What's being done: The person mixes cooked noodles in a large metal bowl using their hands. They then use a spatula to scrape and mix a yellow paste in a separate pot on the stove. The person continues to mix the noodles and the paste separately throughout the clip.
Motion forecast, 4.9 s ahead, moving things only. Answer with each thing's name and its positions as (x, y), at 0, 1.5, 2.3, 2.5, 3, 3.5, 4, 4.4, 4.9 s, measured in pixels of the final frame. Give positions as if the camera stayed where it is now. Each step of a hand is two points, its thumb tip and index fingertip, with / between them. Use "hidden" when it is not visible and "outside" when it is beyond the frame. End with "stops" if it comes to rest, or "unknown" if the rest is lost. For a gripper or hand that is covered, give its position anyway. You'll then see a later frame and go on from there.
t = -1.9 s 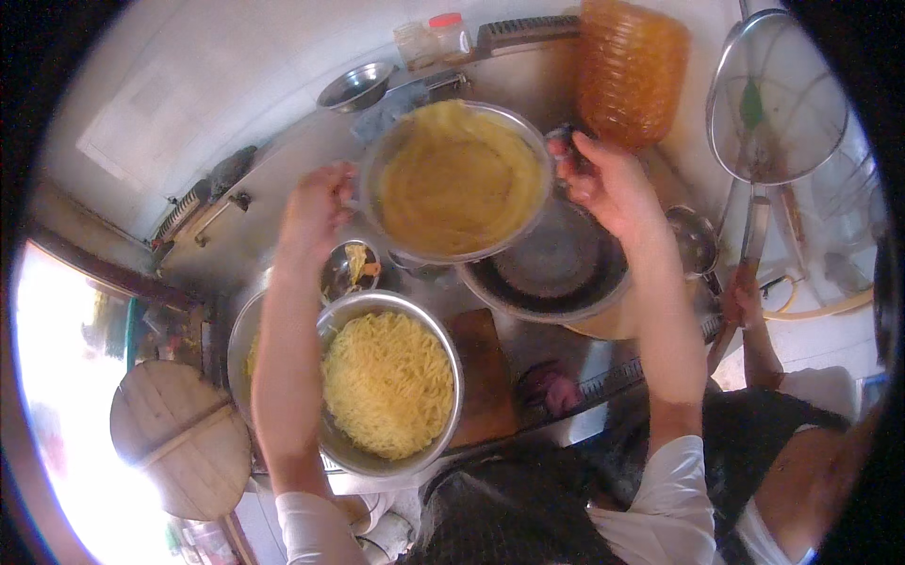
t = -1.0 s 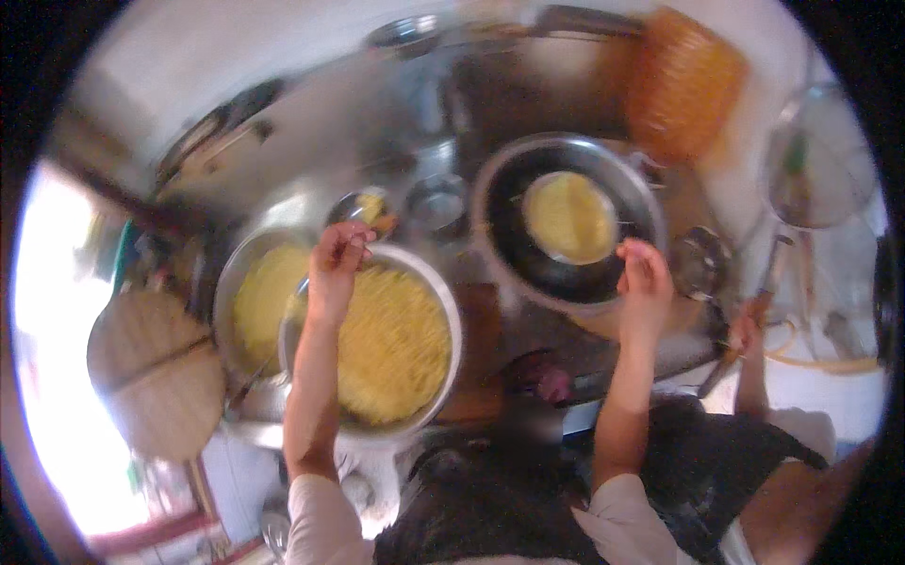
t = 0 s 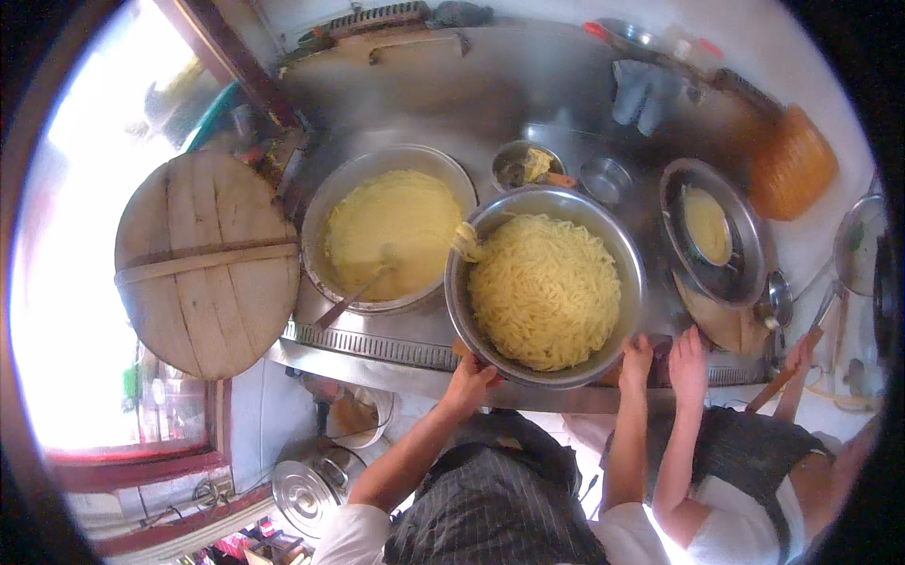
large metal bowl of noodles: (544, 287) (577, 297) (573, 296) (573, 296) (568, 294) (566, 287) stops
left hand: (494, 366)/(491, 349) (514, 369)/(518, 347) (457, 322)/(466, 326) (462, 315)/(475, 317) (452, 302)/(465, 292) (551, 321)/(538, 290) (546, 334)/(549, 314) (491, 311)/(472, 280) (506, 325)/(508, 297)
right hand: (625, 338)/(629, 331) (601, 305)/(597, 305) (593, 313)/(597, 324) (585, 282)/(586, 297) (557, 328)/(554, 302) (532, 345)/(528, 316) (545, 347)/(538, 319) (533, 344)/(524, 320) (513, 339)/(506, 318)

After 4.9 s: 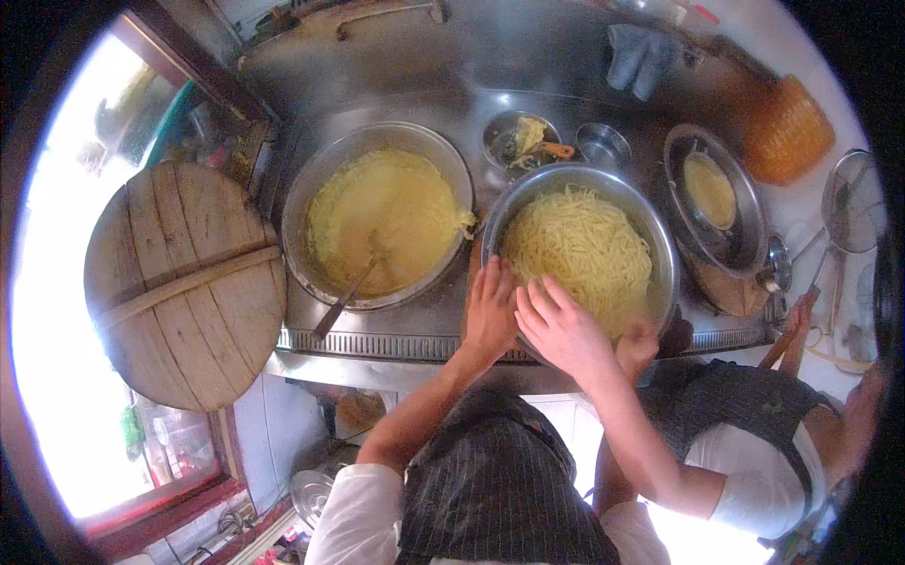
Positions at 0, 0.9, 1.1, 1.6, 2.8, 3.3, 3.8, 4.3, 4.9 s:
left hand: (523, 308)/(522, 278) (565, 314)/(565, 298) (575, 314)/(574, 300) (580, 317)/(584, 306) (564, 334)/(562, 336) (555, 299)/(553, 286) (591, 316)/(587, 304) (571, 306)/(576, 288) (587, 299)/(583, 282)
right hand: (540, 328)/(530, 306) (560, 334)/(549, 308) (559, 336)/(548, 308) (579, 327)/(567, 302) (531, 294)/(533, 288) (581, 262)/(579, 254) (613, 329)/(615, 322) (596, 338)/(598, 330) (594, 343)/(598, 333)

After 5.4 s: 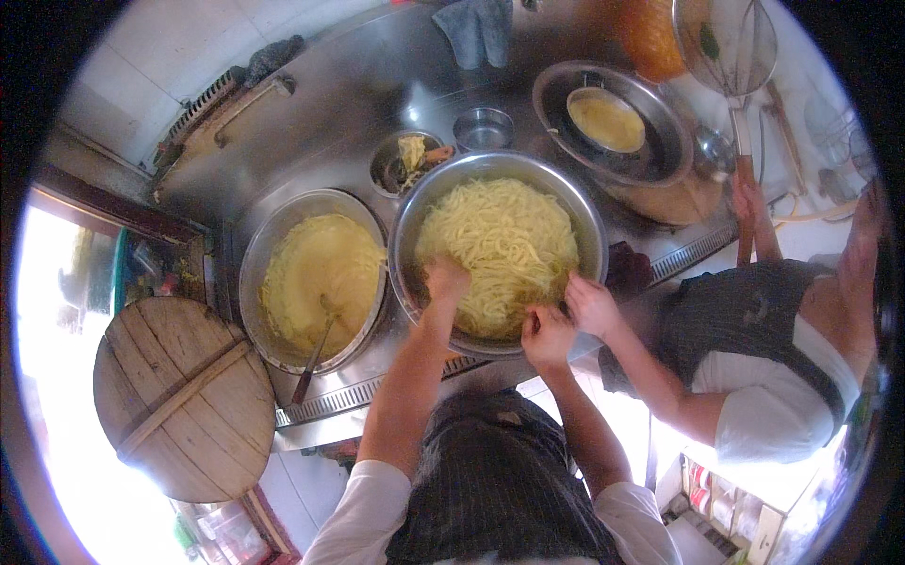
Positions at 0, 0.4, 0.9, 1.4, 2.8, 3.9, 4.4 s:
left hand: (459, 269)/(442, 256) (524, 261)/(521, 248) (422, 297)/(421, 294) (426, 311)/(427, 311) (446, 326)/(451, 321) (523, 291)/(529, 271) (457, 293)/(466, 281)
right hand: (533, 318)/(533, 311) (528, 317)/(528, 312) (532, 318)/(534, 314) (533, 318)/(532, 311) (525, 320)/(527, 312) (531, 331)/(536, 304) (498, 360)/(490, 345)

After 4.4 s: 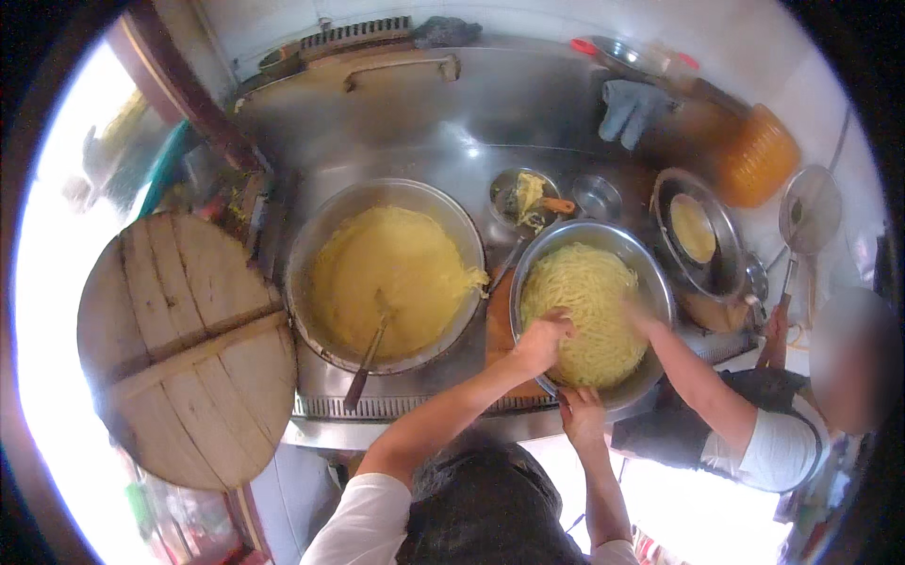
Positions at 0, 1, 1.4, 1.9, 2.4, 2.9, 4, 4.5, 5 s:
wide scraper with orange handle: (540, 198) (540, 198) (540, 198) (540, 198) (540, 198) (541, 196) (545, 174) (512, 190) (414, 247)
narrow metal spatula: (519, 240) (519, 240) (519, 240) (519, 240) (519, 240) (527, 234) (515, 216) (452, 218) (388, 243)
left hand: (558, 340)/(572, 332) (590, 329)/(587, 327) (634, 349)/(625, 319) (600, 352)/(611, 336) (597, 335)/(613, 327) (515, 265)/(510, 255) (506, 238)/(505, 241) (442, 251)/(442, 250) (389, 268)/(399, 269)
right hand: (566, 407)/(565, 392) (590, 344)/(589, 338) (636, 331)/(623, 313) (622, 334)/(627, 330) (610, 342)/(614, 330) (566, 214)/(564, 202) (568, 195)/(567, 187) (525, 223)/(525, 207) (419, 287)/(424, 262)

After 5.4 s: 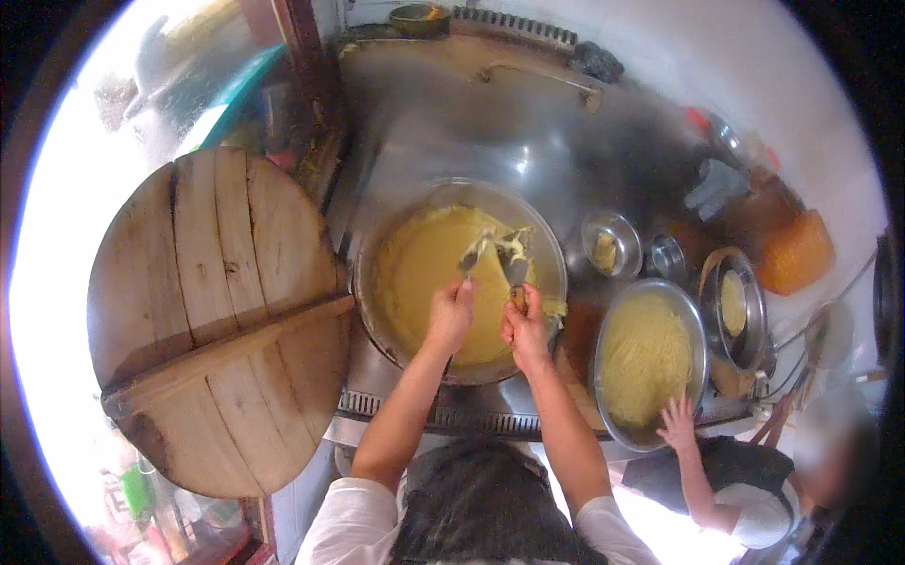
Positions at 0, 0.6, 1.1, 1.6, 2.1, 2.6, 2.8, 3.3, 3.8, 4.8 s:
wide scraper with orange handle: (516, 270) (480, 267) (461, 261) (461, 269) (488, 297) (483, 302) (480, 301) (514, 341) (526, 316) (557, 366)
narrow metal spatula: (471, 258) (452, 271) (454, 280) (404, 268) (426, 287) (464, 298) (465, 290) (440, 288) (431, 272) (498, 321)
left hand: (471, 285)/(480, 290) (452, 290)/(460, 296) (444, 302)/(445, 300) (402, 303)/(400, 308) (422, 314)/(424, 318) (452, 319)/(463, 330) (458, 306)/(469, 314) (429, 309)/(428, 309) (420, 300)/(420, 302) (475, 333)/(472, 332)
right hand: (505, 306)/(515, 286) (484, 306)/(492, 287) (473, 295)/(476, 276) (470, 314)/(468, 302) (489, 333)/(494, 318) (489, 332)/(491, 321) (488, 334)/(487, 324) (505, 368)/(509, 351) (520, 353)/(525, 338) (538, 398)/(554, 384)

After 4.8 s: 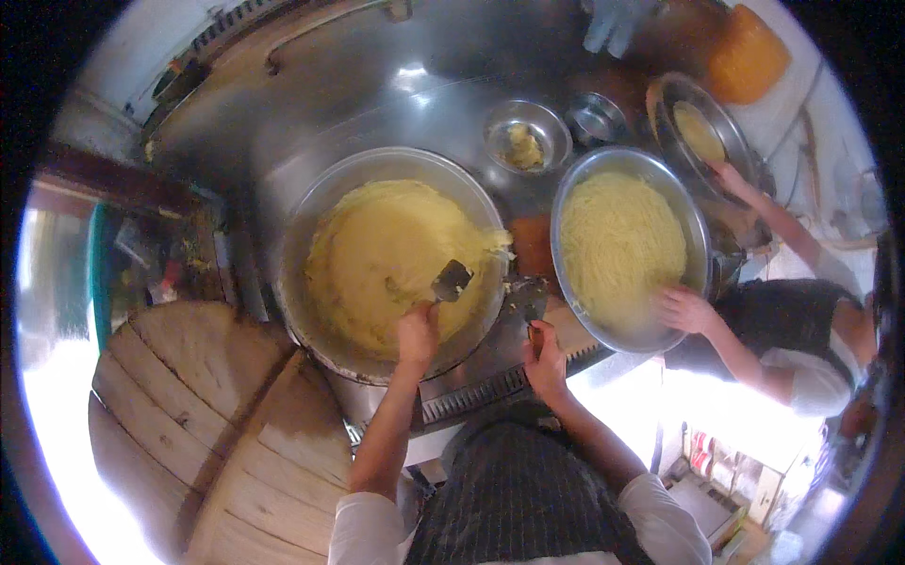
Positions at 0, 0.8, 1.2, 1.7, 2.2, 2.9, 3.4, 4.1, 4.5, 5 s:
wide scraper with orange handle: (529, 305) (530, 306) (527, 303) (522, 286) (502, 276) (504, 291) (506, 282) (499, 251) (413, 230) (473, 267)
narrow metal spatula: (448, 285) (512, 216) (507, 225) (457, 235) (444, 245) (446, 267) (443, 266) (441, 267) (345, 272) (406, 273)
left hand: (433, 310)/(430, 309) (501, 201)/(495, 203) (492, 210)/(486, 212) (431, 243)/(428, 243) (421, 269)/(423, 268) (422, 297)/(426, 282) (423, 296)/(426, 285) (420, 301)/(425, 290) (350, 312)/(349, 301) (403, 310)/(397, 300)
right hand: (528, 344)/(537, 323) (528, 345)/(535, 316) (527, 342)/(534, 316) (513, 324)/(524, 303) (498, 326)/(503, 303) (507, 334)/(513, 315) (514, 325)/(517, 306) (508, 292)/(509, 270) (442, 294)/(439, 272) (479, 322)/(485, 290)

